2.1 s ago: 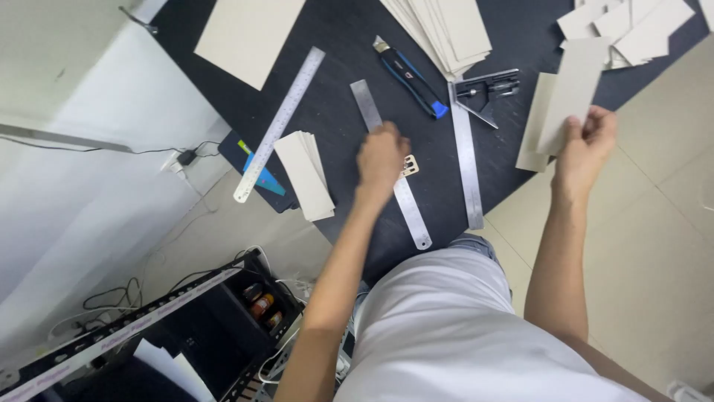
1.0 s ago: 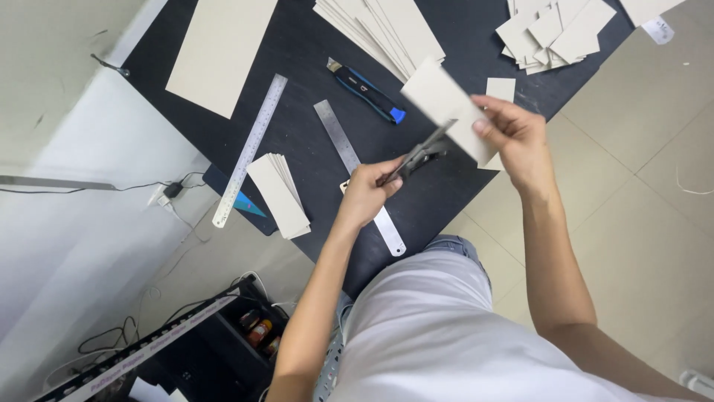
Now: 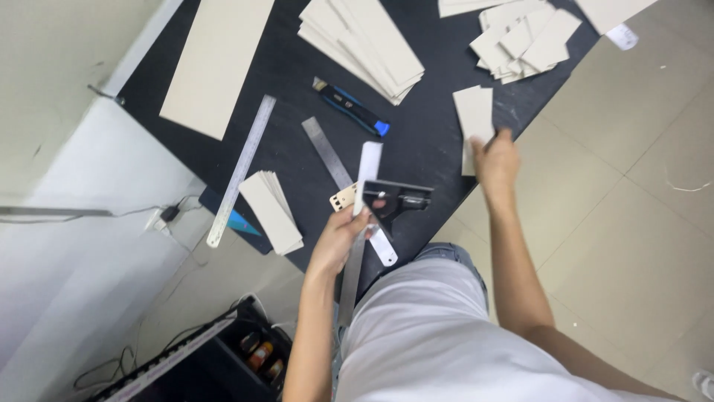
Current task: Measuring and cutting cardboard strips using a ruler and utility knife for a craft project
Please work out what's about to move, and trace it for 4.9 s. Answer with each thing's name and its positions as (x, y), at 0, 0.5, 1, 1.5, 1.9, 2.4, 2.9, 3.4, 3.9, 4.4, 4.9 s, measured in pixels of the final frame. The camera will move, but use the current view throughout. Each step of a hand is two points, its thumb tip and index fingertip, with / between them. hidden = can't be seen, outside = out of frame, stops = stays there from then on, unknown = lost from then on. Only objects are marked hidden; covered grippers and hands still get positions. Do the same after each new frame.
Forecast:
short cardboard strip: (476, 118) (459, 125) (459, 41) hidden hidden hidden hidden hidden hidden hidden hidden
short cardboard strip: (471, 151) (475, 136) (481, 32) hidden hidden hidden hidden hidden hidden hidden hidden
combination square: (363, 210) (334, 231) (345, 188) (454, 126) (449, 125) (439, 130) stops
stack of short cardboard strips: (271, 212) (271, 212) (271, 212) (271, 212) (272, 215) (269, 251) (322, 258) (333, 259) stops
left hand: (370, 208)/(379, 209) (338, 220)/(349, 224) (344, 169)/(354, 164) (316, 179)/(261, 180) (293, 211)/(234, 229) (274, 249)/(259, 247) (331, 276)/(316, 245) (340, 282)/(322, 243) (344, 288)/(321, 243) (347, 287)/(324, 244) (343, 289)/(316, 243)
right hand: (474, 139)/(497, 131) (460, 156)/(490, 136) (481, 38)/(480, 56) (445, 158)/(485, 133) (446, 165)/(471, 138) (340, 221)/(330, 208) (317, 259)/(309, 229) (327, 252)/(325, 235) (330, 259)/(334, 247) (334, 249)/(332, 245) (327, 262)/(328, 247)

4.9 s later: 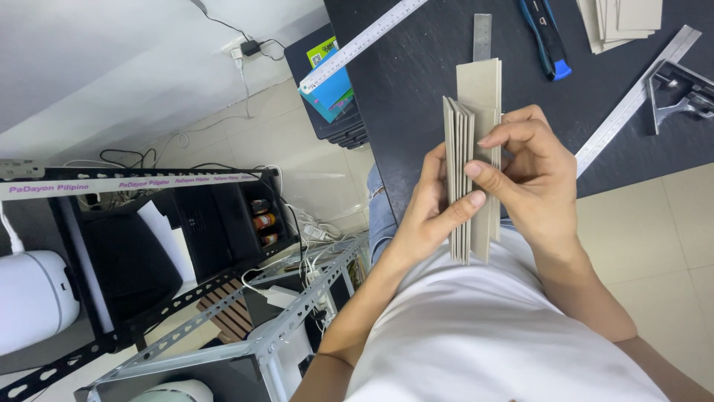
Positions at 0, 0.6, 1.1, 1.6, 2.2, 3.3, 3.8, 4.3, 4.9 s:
stack of short cardboard strips: (472, 162) (471, 161) (470, 161) (473, 164) (468, 174) (464, 170) (452, 166) stops
left hand: (481, 196)/(463, 137) (482, 198)/(459, 136) (486, 199)/(462, 136) (489, 207)/(461, 136) (477, 193)/(464, 138) (488, 198)/(460, 138) (473, 207)/(449, 135) (468, 208)/(449, 139) (464, 208)/(444, 136)
right hand: (475, 161)/(488, 145) (470, 162)/(485, 146) (481, 155)/(482, 148) (468, 162)/(482, 150) (469, 155)/(482, 145) (471, 155)/(488, 131) (463, 178)/(475, 140) (459, 180)/(475, 167) (465, 171)/(466, 170)

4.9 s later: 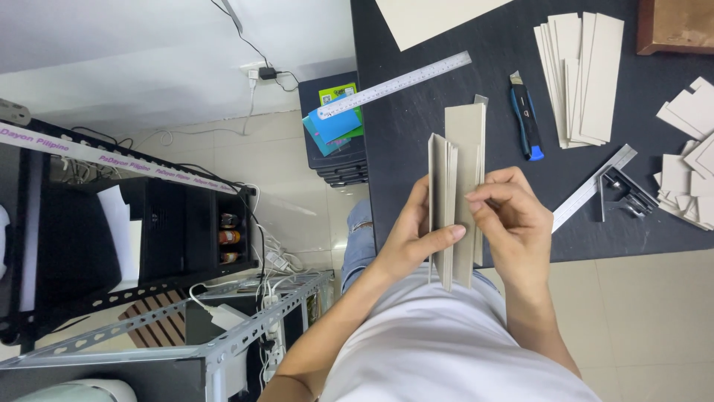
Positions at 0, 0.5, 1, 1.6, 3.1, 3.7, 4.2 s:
stack of short cardboard strips: (459, 195) (460, 195) (462, 193) (464, 192) (407, 157) (405, 147) (402, 149)
short cardboard strip: (431, 204) (431, 203) (433, 204) (435, 204) (386, 169) (382, 163) (372, 151)
left hand: (464, 230)/(454, 171) (466, 232)/(455, 168) (467, 235)/(455, 170) (470, 235)/(456, 169) (405, 175)/(389, 135) (404, 162)/(397, 149) (417, 157)/(388, 141)
right hand: (469, 200)/(471, 199) (462, 204)/(474, 196) (459, 207)/(472, 201) (471, 202)/(473, 194) (406, 165)/(407, 145) (403, 163)/(407, 148) (417, 186)/(414, 164)

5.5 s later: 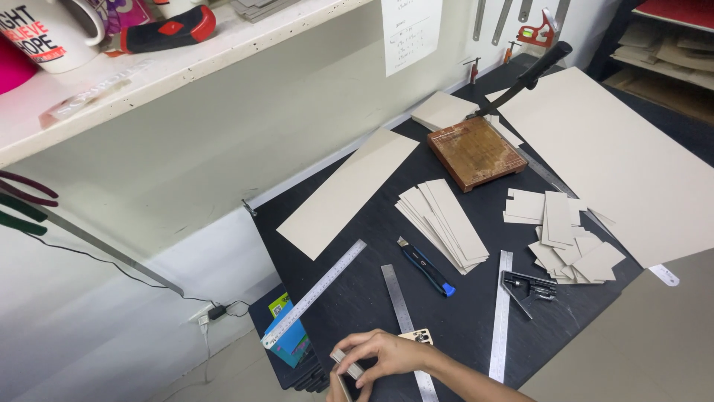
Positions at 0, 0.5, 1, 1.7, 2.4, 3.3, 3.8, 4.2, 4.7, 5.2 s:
stack of short cardboard strips: (349, 366) (356, 375) (359, 369) (363, 365) (373, 384) (378, 391) (382, 394) (383, 396) (384, 390) (384, 389)
short cardboard strip: (343, 387) (345, 389) (348, 390) (351, 388) (340, 391) (327, 401) outside outside outside outside
right hand: (358, 383)/(339, 369) (366, 394)/(349, 380) (366, 391)/(350, 374) (368, 387)/(356, 373) (350, 372)/(341, 347) (361, 379)/(340, 335) (371, 387)/(343, 341) (374, 391)/(346, 345) (372, 395)/(358, 357) (379, 380)/(368, 370)

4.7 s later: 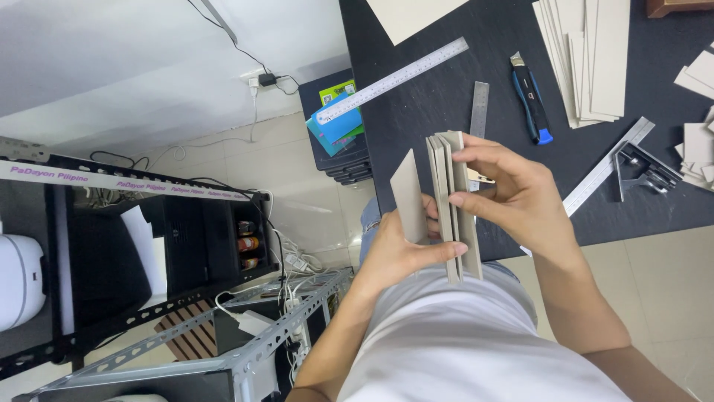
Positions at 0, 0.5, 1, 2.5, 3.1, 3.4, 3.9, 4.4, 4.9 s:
stack of short cardboard strips: (454, 203) (454, 203) (455, 201) (417, 170) (387, 125) outside (450, 2) stops
short cardboard strip: (408, 197) (405, 197) (405, 197) (397, 183) (366, 144) (366, 91) (368, 21) (368, 45) (368, 45)
steel ruler with wooden stop: (475, 168) (475, 168) (475, 168) (475, 168) (475, 168) (475, 168) (475, 168) (475, 168) (457, 159)
long cardboard strip: hidden hidden hidden hidden hidden hidden (626, 11) (636, 51) (667, 61)
left hand: (466, 257)/(439, 222) (463, 255)/(434, 220) (462, 255)/(433, 221) (423, 193)/(404, 175) (391, 142)/(386, 136) (381, 72)/(368, 85) (392, 31)/(344, 26) (445, 134)/(433, 124) (459, 170)/(453, 161)
right hand: (457, 202)/(459, 159) (469, 191)/(464, 177) (457, 201)/(460, 171) (428, 187)/(429, 158) (405, 121)/(408, 93) outside (579, 59)/(644, 49) (637, 91)/(659, 71) (621, 103)/(698, 88)

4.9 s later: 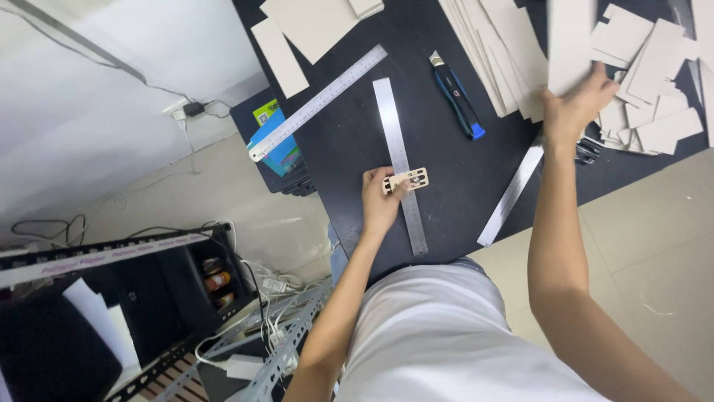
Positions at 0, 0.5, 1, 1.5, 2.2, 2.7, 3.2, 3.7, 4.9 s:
steel ruler with wooden stop: (402, 170) (308, 221) (322, 240) (315, 242) stops
long cardboard strip: (570, 42) (370, 185) (364, 194) (363, 202) (363, 200) (366, 199) (370, 197) (369, 200) (364, 201)
blue and black utility knife: (456, 95) (456, 95) (456, 95) (456, 95) (456, 95) (456, 95) (428, 115) (392, 194) (353, 143)
left hand: (406, 181)/(398, 172) (311, 215)/(308, 219) (328, 237)/(311, 228) (329, 228)/(318, 234) (341, 211)/(330, 218) stops
right hand: (538, 87)/(600, 64) (368, 211)/(381, 204) (377, 184)/(382, 145) (374, 195)/(382, 163) (375, 195)/(381, 165) (378, 194)/(384, 164) (437, 151)/(432, 125) (408, 217)/(388, 201) (351, 195)/(352, 151)

